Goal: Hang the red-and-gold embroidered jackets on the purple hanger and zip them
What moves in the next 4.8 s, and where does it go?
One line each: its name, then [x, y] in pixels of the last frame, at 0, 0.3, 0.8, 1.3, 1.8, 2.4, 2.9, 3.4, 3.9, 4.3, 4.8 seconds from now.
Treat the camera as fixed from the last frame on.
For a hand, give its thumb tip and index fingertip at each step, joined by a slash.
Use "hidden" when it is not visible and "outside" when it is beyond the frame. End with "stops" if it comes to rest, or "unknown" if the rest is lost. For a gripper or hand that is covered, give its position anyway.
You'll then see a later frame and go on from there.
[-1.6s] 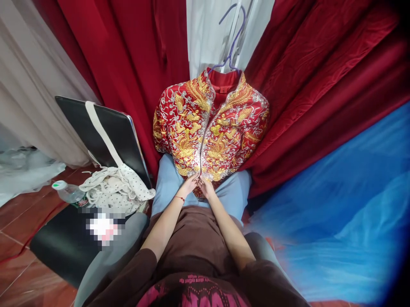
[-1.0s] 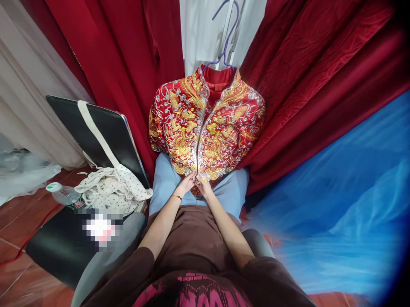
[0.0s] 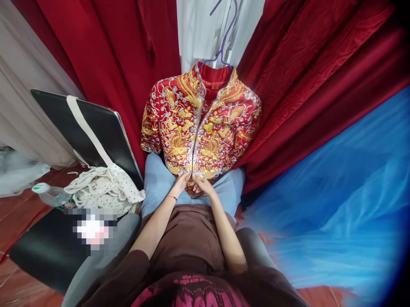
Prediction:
left hand: [190, 172]/[189, 171] [192, 173]/[192, 172] [192, 174]/[192, 173] [192, 174]/[190, 170] [193, 172]/[188, 173] [197, 150]/[197, 149] [204, 147]/[202, 148] [174, 89]/[173, 91] [151, 91]/[152, 96] [142, 74]/[146, 78] [159, 110]/[158, 113]
right hand: [191, 176]/[193, 182] [191, 170]/[193, 178] [192, 173]/[193, 178] [191, 162]/[194, 168] [196, 145]/[196, 150] [198, 141]/[198, 150] [211, 87]/[209, 100] [240, 90]/[237, 97] [246, 101]/[252, 97] [262, 85]/[254, 99] [239, 132]/[264, 119]

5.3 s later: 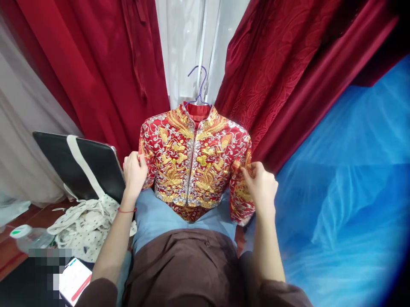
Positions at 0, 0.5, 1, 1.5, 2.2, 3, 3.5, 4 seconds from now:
left hand: [142, 155]/[143, 157] [153, 172]/[151, 172] [143, 165]/[133, 160] [149, 182]/[143, 172] [192, 118]/[185, 105] [197, 120]/[185, 110] [191, 131]/[184, 112] [186, 169]/[176, 160]
right hand: [243, 167]/[249, 167] [224, 175]/[228, 171] [215, 173]/[217, 158] [203, 191]/[203, 173] [187, 146]/[189, 145] [197, 129]/[190, 136] [193, 145]/[185, 153] unknown

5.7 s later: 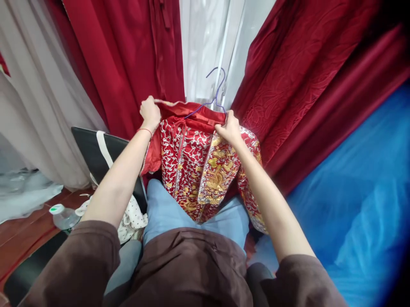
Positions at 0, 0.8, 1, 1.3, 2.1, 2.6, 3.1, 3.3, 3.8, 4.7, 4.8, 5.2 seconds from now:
red-and-gold embroidered jacket: [218, 160] [230, 170] [234, 169] [237, 168] [235, 173] [246, 181] [298, 192] [281, 194] [235, 196] [188, 186] [195, 184] [203, 170]
red-and-gold embroidered skirt: [184, 171] [189, 170] [189, 170] [190, 166] [218, 166] stops
right hand: [217, 125]/[220, 114] [232, 127]/[231, 130] [240, 122]/[241, 130] [246, 119]/[252, 132] [223, 135]/[241, 132] [255, 152]/[253, 153] [319, 127]/[316, 134] [281, 133]/[298, 142] [224, 125]/[232, 131] [222, 151]/[238, 162] [238, 124]/[245, 147] [247, 33]/[228, 80]

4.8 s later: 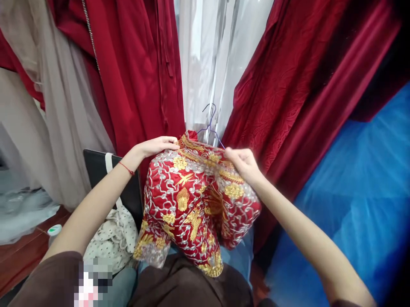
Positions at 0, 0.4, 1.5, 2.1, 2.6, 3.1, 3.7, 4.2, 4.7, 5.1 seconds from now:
red-and-gold embroidered jacket: [192, 200] [200, 187] [167, 196] [173, 162] [166, 163] [88, 165] [109, 179] [113, 177] stops
red-and-gold embroidered skirt: [193, 136] [193, 136] [193, 136] [193, 136] [193, 136] [193, 136] [193, 136] [201, 191] stops
left hand: [181, 150]/[177, 149] [188, 133]/[188, 136] [175, 117]/[181, 111] [174, 106]/[168, 95] [156, 107]/[153, 105] outside/[28, 174] [122, 150]/[128, 146] [175, 140]/[172, 134] [183, 146]/[182, 150] [186, 148]/[183, 152]
right hand: [224, 148]/[234, 166] [225, 89]/[215, 115] [179, 148]/[187, 142] [176, 157]/[184, 142] [171, 160]/[175, 153] [138, 172]/[129, 155] [137, 189]/[131, 160] [185, 156]/[188, 156] [182, 156]/[184, 164] [199, 165]/[194, 176]

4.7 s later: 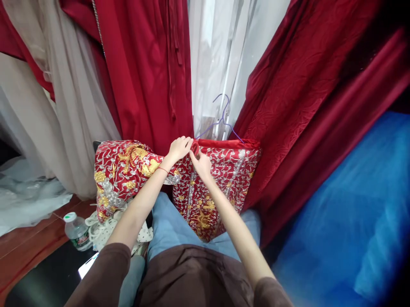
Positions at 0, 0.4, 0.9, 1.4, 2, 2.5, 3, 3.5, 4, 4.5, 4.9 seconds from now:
left hand: [192, 140]/[190, 144] [195, 142]/[192, 146] [196, 142]/[192, 146] [197, 151]/[192, 145] [199, 148]/[192, 146] [196, 149]/[192, 146] [186, 146]/[192, 143] [183, 152]/[194, 147] [191, 146]/[194, 144] [193, 143]/[195, 142] [191, 138]/[191, 138]
right hand: [191, 150]/[193, 158] [209, 160]/[203, 171] [247, 173]/[238, 177] [201, 155]/[200, 144] [201, 161]/[199, 155] [211, 163]/[211, 171] [227, 186]/[232, 185] [197, 152]/[197, 153] [198, 149]/[196, 156] [198, 151]/[195, 156] [194, 160]/[194, 166]

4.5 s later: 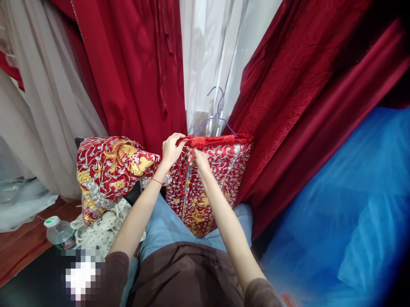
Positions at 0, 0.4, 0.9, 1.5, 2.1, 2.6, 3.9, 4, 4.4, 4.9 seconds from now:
red-and-gold embroidered skirt: [204, 185] [204, 184] [205, 183] [202, 183] [202, 183] [201, 190] [201, 205] [202, 204] [202, 196] [209, 193]
left hand: [185, 139]/[187, 139] [183, 134]/[183, 135] [177, 133]/[178, 132] [173, 133]/[171, 133] [162, 136]/[163, 135] [165, 152]/[164, 152] [179, 162]/[184, 165] [182, 153]/[185, 158] [178, 154]/[182, 152] [180, 195]/[205, 180]
right hand: [191, 148]/[187, 154] [186, 157]/[186, 164] [187, 174]/[186, 181] [218, 177]/[232, 162] [218, 169]/[208, 166] [213, 170]/[208, 168] [221, 188]/[226, 191] [215, 184]/[219, 186] [217, 176]/[216, 179] [229, 159]/[235, 165]

